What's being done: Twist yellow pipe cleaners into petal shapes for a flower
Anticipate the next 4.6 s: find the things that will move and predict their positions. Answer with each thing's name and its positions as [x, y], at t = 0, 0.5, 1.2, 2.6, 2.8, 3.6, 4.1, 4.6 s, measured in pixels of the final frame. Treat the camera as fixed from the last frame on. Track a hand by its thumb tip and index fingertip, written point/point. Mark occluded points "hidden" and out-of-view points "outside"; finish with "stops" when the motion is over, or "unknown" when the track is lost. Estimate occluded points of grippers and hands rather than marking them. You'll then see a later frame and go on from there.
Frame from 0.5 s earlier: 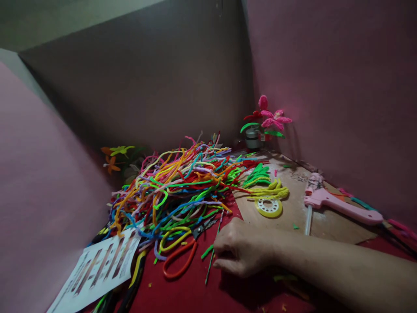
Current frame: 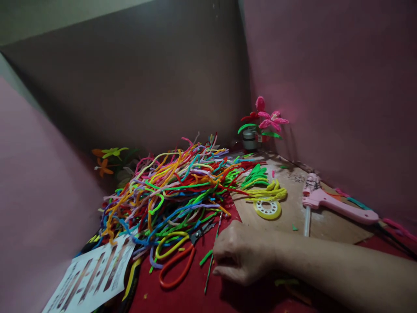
right hand: [219, 272]/[230, 269] [218, 265]/[229, 266] [219, 266]/[231, 267] [214, 219]/[211, 219] [212, 229]/[207, 227] [215, 261]/[212, 266] [212, 239]/[208, 242] [210, 216]/[204, 220]

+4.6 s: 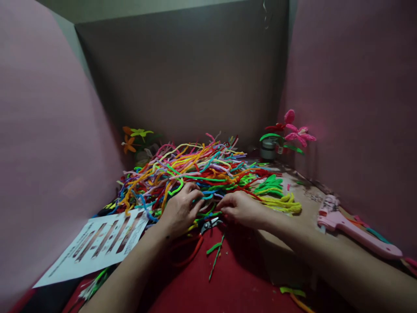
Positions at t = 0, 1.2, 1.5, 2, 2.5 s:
pile of multicolored pipe cleaners: [190, 176] [190, 176] [190, 176] [190, 176] [202, 172]
left hand: [202, 201]/[204, 201] [207, 203]/[207, 202] [201, 200]/[206, 198] [171, 168]/[173, 166] [201, 163]/[202, 165]
right hand: [223, 211]/[216, 213] [224, 210]/[220, 210] [229, 215]/[228, 218] [234, 219]/[233, 226] [233, 224]/[231, 231]

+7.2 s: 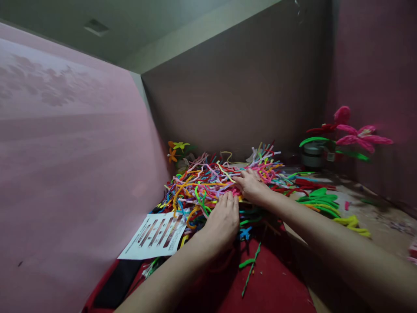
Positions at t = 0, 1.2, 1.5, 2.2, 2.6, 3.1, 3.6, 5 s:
pile of multicolored pipe cleaners: [222, 184] [226, 190] [226, 192] [225, 194] [225, 195] [225, 196] [225, 196] [224, 192]
left hand: [234, 222]/[239, 200] [212, 196]/[207, 204] [205, 195]/[199, 204] [206, 191]/[207, 194] [204, 183]/[205, 186] [208, 198]/[212, 199] [209, 183]/[211, 180] [212, 177]/[212, 178]
right hand: [234, 183]/[232, 182] [232, 204]/[230, 198] [237, 205]/[228, 198] [237, 208]/[226, 201] [236, 212]/[224, 204] [237, 213]/[226, 205] [237, 212]/[225, 204] [237, 208]/[226, 200]

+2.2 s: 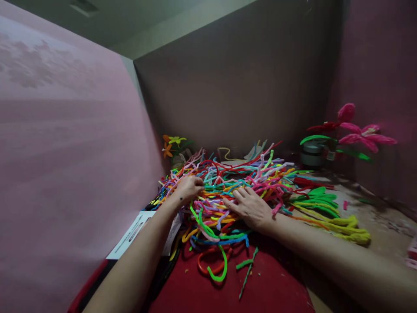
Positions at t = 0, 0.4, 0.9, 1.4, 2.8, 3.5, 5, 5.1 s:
left hand: [203, 188]/[204, 191] [201, 180]/[202, 183] [205, 196]/[209, 197] [207, 180]/[208, 177] [210, 174]/[209, 175] [206, 171]/[203, 174] [192, 203]/[203, 201] [198, 219]/[212, 208]

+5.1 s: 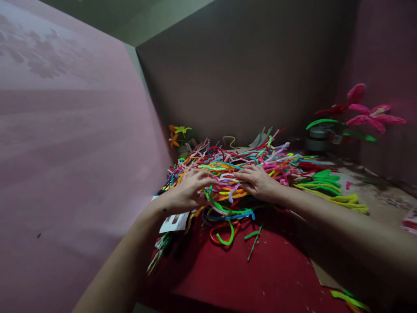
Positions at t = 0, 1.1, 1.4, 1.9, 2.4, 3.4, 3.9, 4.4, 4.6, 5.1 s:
pile of multicolored pipe cleaners: [228, 174] [235, 168] [230, 167] [229, 166] [233, 161] [236, 161] [237, 161] [231, 164] [230, 165] [234, 163]
left hand: [209, 198]/[221, 188] [218, 164]/[217, 164] [208, 152]/[205, 145] [226, 175]/[228, 156] unknown
right hand: [240, 184]/[231, 177] [248, 189]/[231, 175] [240, 169]/[228, 162] [233, 155]/[230, 151] [253, 167]/[247, 170] [259, 186]/[255, 183] [261, 188]/[258, 190] [250, 186]/[249, 188] [244, 192]/[241, 191] [249, 181]/[241, 181]

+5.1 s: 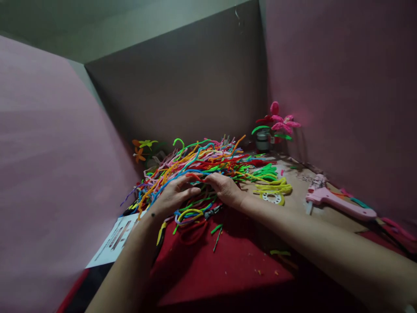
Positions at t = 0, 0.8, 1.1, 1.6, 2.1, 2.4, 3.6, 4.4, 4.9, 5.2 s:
red pipe cleaner: [198, 178] [193, 180] [190, 189] [196, 202] [192, 197] [199, 201] [215, 190] [212, 198] [209, 204] [203, 207]
left hand: [200, 187]/[205, 180] [158, 176]/[161, 179] [153, 182]/[152, 180] [156, 180]/[156, 180] [169, 186]/[167, 184] [172, 186]/[170, 185] [168, 184]/[169, 194] [148, 205]/[149, 210] [164, 182]/[171, 184] [161, 182]/[165, 178]
right hand: [209, 183]/[204, 185] [217, 182]/[214, 183] [215, 191]/[215, 194] [227, 213]/[228, 221] [220, 187]/[226, 199] [224, 178]/[242, 197] [245, 165]/[250, 167] [245, 171]/[252, 169] [240, 173]/[242, 170] [232, 181]/[229, 182]

